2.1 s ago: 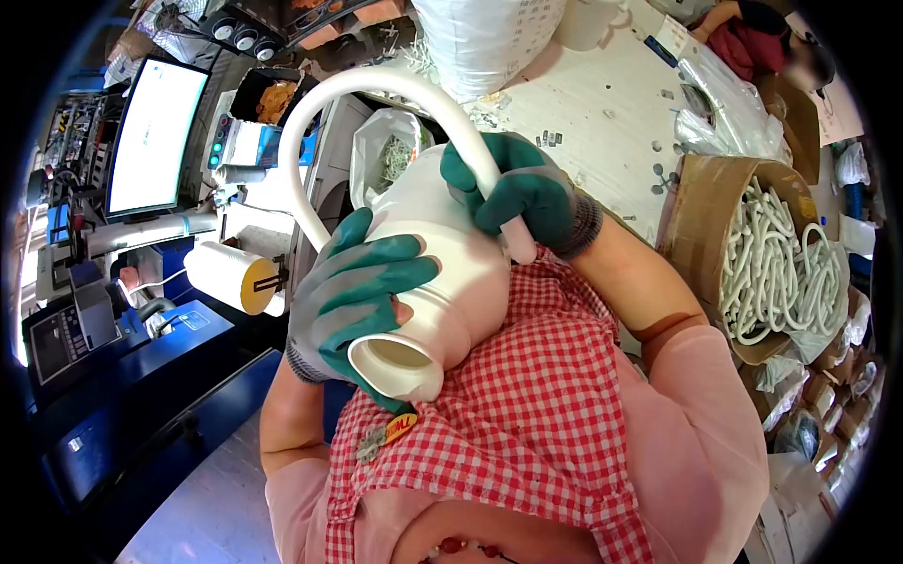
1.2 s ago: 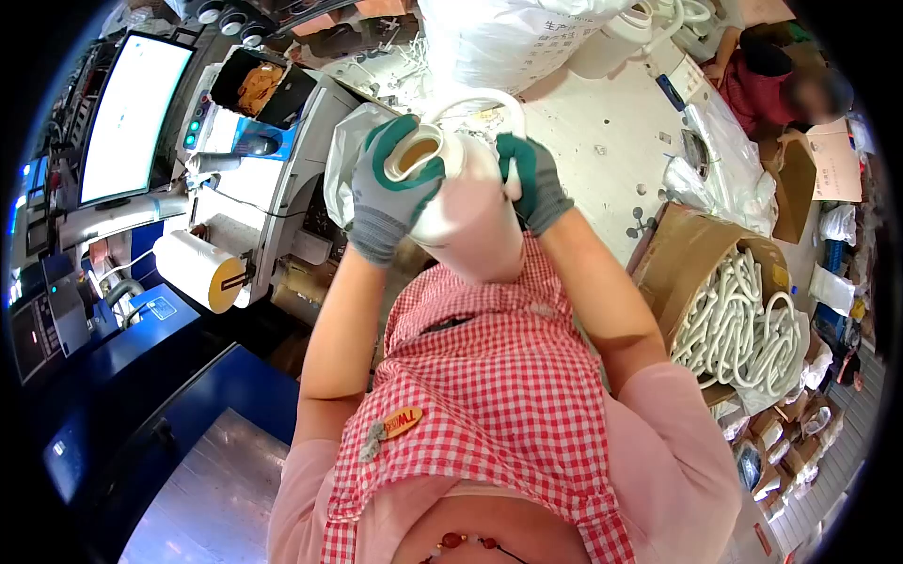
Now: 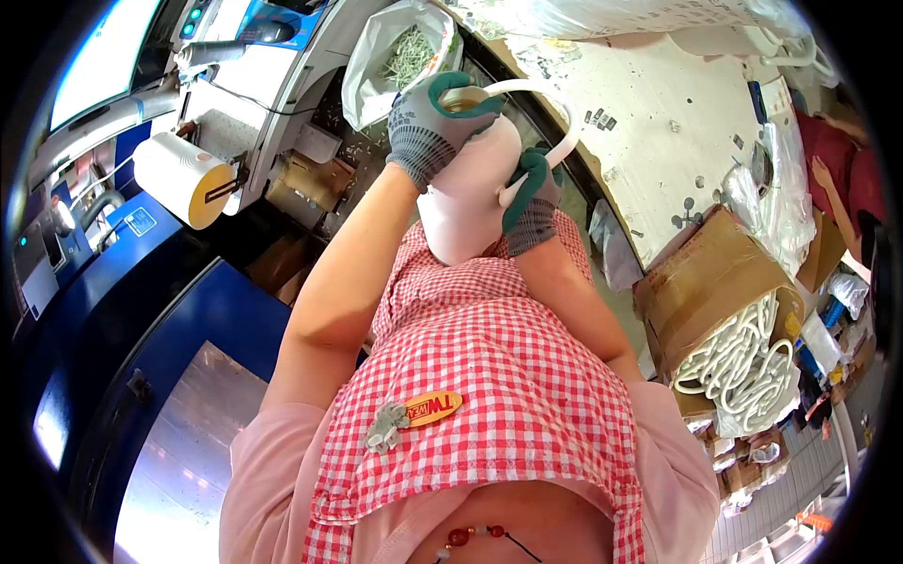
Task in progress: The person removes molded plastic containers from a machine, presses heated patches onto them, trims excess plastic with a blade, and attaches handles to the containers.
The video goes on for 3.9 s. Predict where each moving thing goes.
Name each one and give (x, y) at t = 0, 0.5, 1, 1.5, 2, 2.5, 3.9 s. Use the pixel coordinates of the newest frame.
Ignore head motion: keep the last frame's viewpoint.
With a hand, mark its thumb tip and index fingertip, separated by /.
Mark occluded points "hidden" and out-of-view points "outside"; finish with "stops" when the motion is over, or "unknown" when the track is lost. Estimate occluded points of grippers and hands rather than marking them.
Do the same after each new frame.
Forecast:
white plastic container: (468, 180) (500, 183) (688, 163) (734, 93) stops
white curved handle: (559, 99) (583, 117) (759, 127) (783, 157) stops
white plastic container: hidden hidden hidden hidden hidden outside (195, 562)
blue sliding machine door with metal panel: (176, 444) (176, 444) (176, 444) (176, 444) (222, 515) outside outside
left hand: (490, 112)/(466, 88) (529, 121)/(504, 107) (727, 188)/(730, 135) (157, 317)/(119, 349) (97, 448)/(103, 442) outside/(260, 555) outside/(285, 556)
right hand: (516, 159)/(518, 162) (545, 158)/(543, 150) (711, 186)/(709, 173) (695, 91)/(681, 85) (341, 143)/(339, 140) (215, 427)/(224, 423) (149, 493)/(142, 491)

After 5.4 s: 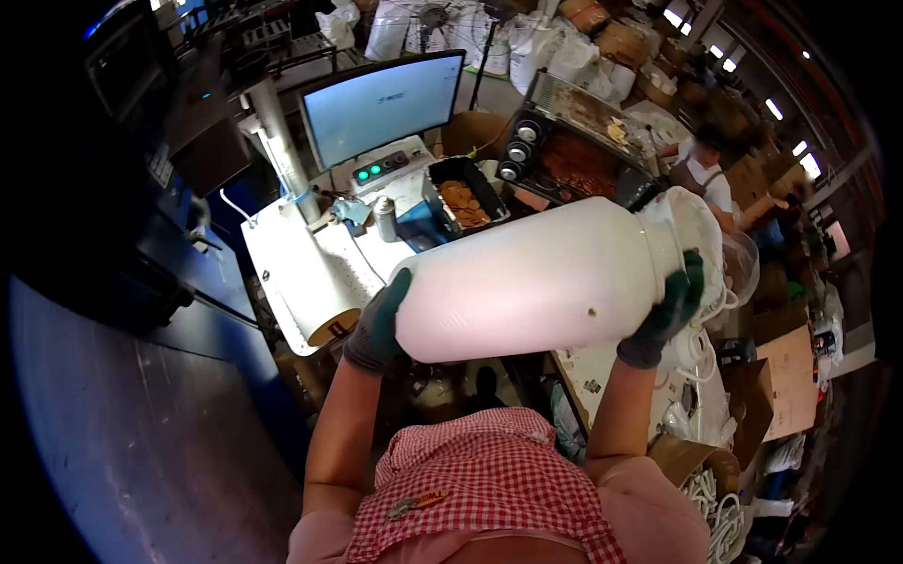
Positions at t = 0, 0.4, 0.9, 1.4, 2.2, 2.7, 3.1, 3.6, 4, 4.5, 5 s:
white plastic container: (536, 279) (576, 252) (521, 263) (519, 281) (516, 253) (483, 255) (481, 266) (505, 279) (519, 334) (504, 360) (506, 383)
round orange patch: hidden hidden hidden hidden (569, 204) (497, 287) (500, 309) (516, 326) (530, 354) (520, 369) (516, 386)
left hand: (411, 277)/(432, 257) (509, 290)/(509, 255) (457, 305)/(467, 297) (496, 322)/(487, 316) (483, 292)/(483, 292) (477, 317)/(465, 304) (503, 342)/(488, 324) (508, 355)/(491, 340) (518, 375)/(505, 373) (513, 391)/(507, 383) (510, 406)/(504, 395)
right hand: (678, 273)/(672, 254) (687, 245)/(664, 219) (594, 250)/(596, 242) (558, 174)/(564, 171) (575, 206)/(573, 202) (506, 288)/(504, 276) (510, 315)/(515, 294) (531, 329)/(536, 322) (545, 364)/(546, 353) (533, 377)/(536, 367) (529, 398)/(536, 381)

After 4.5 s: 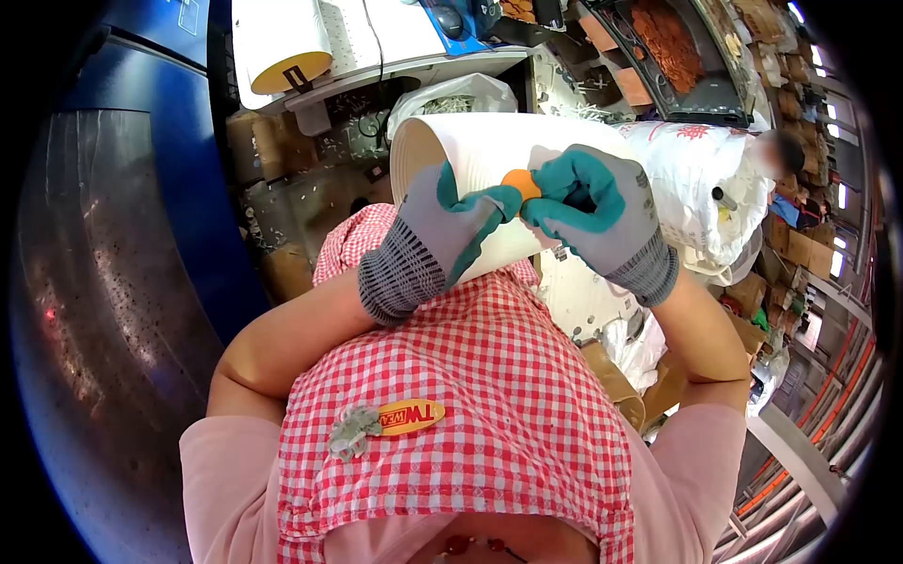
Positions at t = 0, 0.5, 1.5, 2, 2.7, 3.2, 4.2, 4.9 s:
white plastic container: (501, 162) (487, 197) (521, 227) (619, 186) (634, 159) (650, 146) (605, 139) (649, 172)
round orange patch: (521, 186) (502, 209) (487, 232) (576, 199) (590, 177) (591, 177) (560, 169) (559, 185)
yellow-handled knife: (724, 216) (724, 216) (724, 216) (721, 218) (694, 217) (644, 217) (660, 239) (754, 236)
left hand: (495, 213)/(489, 198) (480, 233)/(477, 214) (478, 251)/(487, 235) (578, 210)/(572, 199) (588, 176)/(579, 164) (594, 180)/(580, 177) (550, 185)/(537, 150) (566, 185)/(563, 163)
right hand: (537, 207)/(548, 194) (515, 236)/(536, 216) (511, 247)/(526, 233) (729, 215)/(736, 223) (740, 232)/(741, 232) (646, 234)/(649, 203) (639, 244)/(655, 207) (758, 224)/(743, 177)

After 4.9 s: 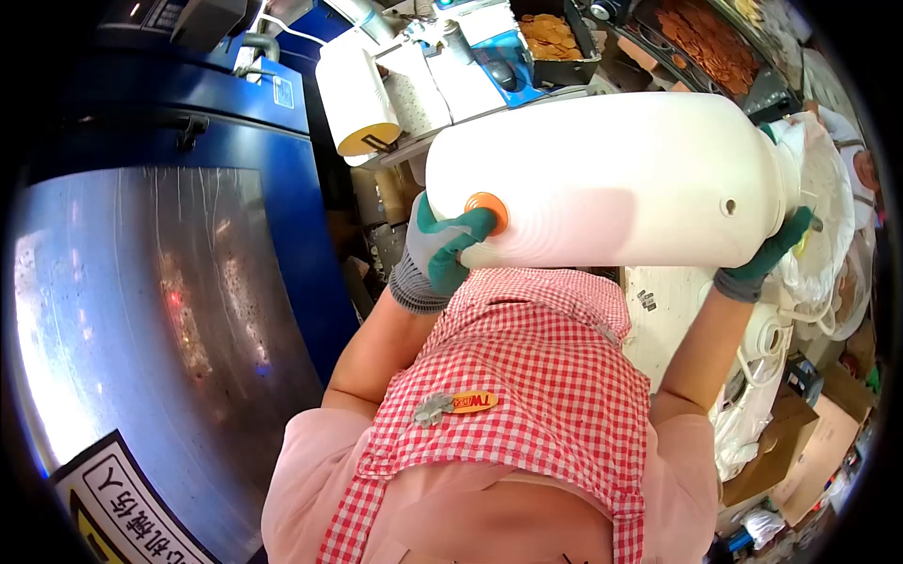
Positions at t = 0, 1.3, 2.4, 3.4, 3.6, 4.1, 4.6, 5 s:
white plastic container: (607, 180) (584, 204) (473, 117) (354, 93) stops
white plastic container: (357, 96) (357, 96) (342, 87) (378, 230) (381, 228) (386, 220) (492, 183) (490, 168)
round orange patch: (485, 213) (471, 259) hidden hidden hidden hidden hidden hidden
left hand: (484, 211)/(495, 193) (445, 233)/(475, 244) (350, 137)/(335, 131) (383, 292)/(390, 295) (385, 291)/(391, 291) (393, 283)/(386, 270) (417, 202)/(429, 169) (412, 141)/(452, 97)
right hand: (806, 222)/(774, 162) (754, 212)/(719, 147) (527, 184)/(532, 174) (408, 123)/(404, 93) (411, 116)/(399, 91) (409, 125)/(424, 91) (540, 155)/(529, 143) (608, 166)/(618, 136)

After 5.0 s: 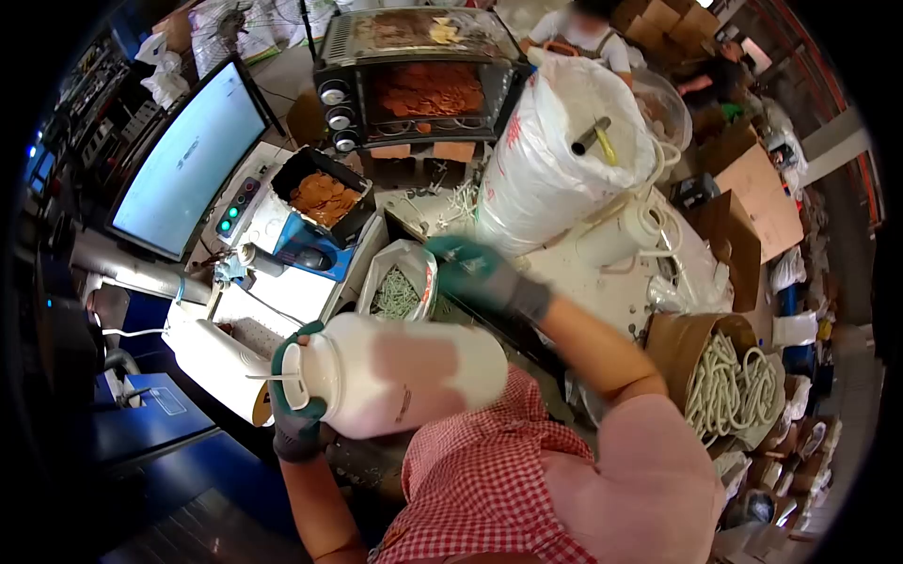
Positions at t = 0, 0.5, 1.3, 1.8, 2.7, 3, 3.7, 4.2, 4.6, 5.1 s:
white plastic container: (395, 374) (474, 215) (477, 182) (451, 185) (480, 157) (489, 300) (442, 439) (428, 415) (452, 283) (508, 282)
yellow-handled knife: (605, 144) (605, 144) (605, 144) (605, 144) (598, 143) (640, 129) (495, 380) (515, 375) (628, 149) (621, 142)
dark metal pipe: (591, 135) (581, 141) (625, 83) (481, 161) (588, 110) stops
left hand: (324, 398)/(311, 335) (484, 225)/(456, 198) (487, 196)/(460, 170) (486, 192)/(459, 172) (495, 178)/(467, 138) (500, 320)/(511, 271) (482, 425)/(472, 388) (500, 416)/(474, 372) (479, 288)/(430, 238) (500, 267)/(466, 235)
right hand: (453, 281)/(439, 251) (596, 142)/(584, 123) (631, 48)/(633, 56) (496, 129)/(500, 135) (597, 150)/(605, 130) (637, 138)/(632, 123) (516, 385)/(515, 351) (529, 376)/(530, 358) (625, 143)/(630, 138) (568, 81)/(567, 82)

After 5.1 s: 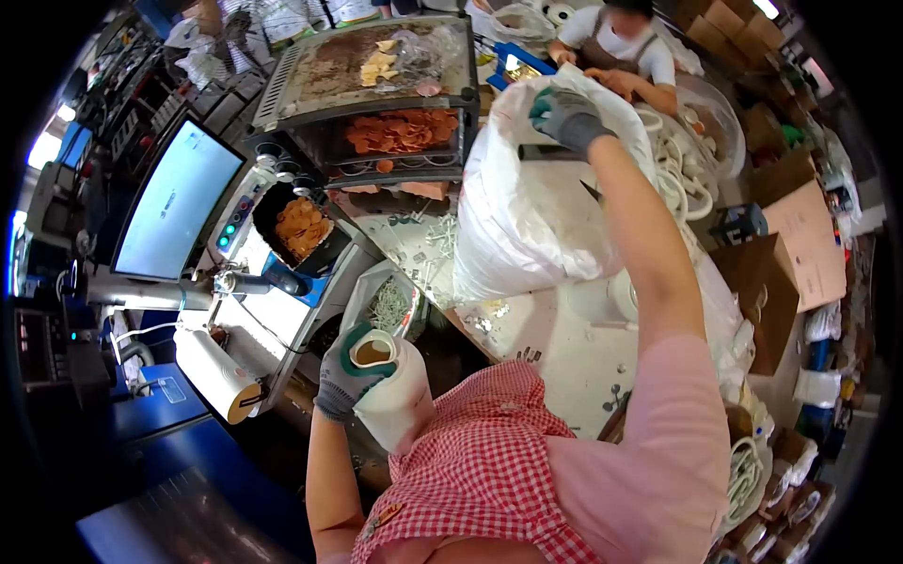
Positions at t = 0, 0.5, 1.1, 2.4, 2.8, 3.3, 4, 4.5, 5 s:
white plastic container: (391, 388) (397, 393) (354, 444) (634, 526) (649, 545) (636, 536) (407, 536) (398, 527) (391, 544)
white curved handle: hidden hidden hidden hidden hidden (714, 431) (96, 428) (73, 434) (134, 504)
left hand: (392, 368)/(367, 328) (409, 361)/(388, 323) (328, 401)/(327, 384) (680, 473)/(683, 463) (679, 449)/(674, 441) (687, 473)/(689, 459) (120, 456)/(115, 453) (105, 457)/(105, 453) (178, 490)/(179, 483)
right hand: (540, 117)/(542, 116) (397, 338)/(392, 311) (338, 424)/(335, 392) (630, 529)/(647, 518) (640, 551)/(661, 539) (653, 532)/(675, 520) (436, 540)/(443, 518) (418, 531)/(427, 509) (426, 549)/(421, 527)

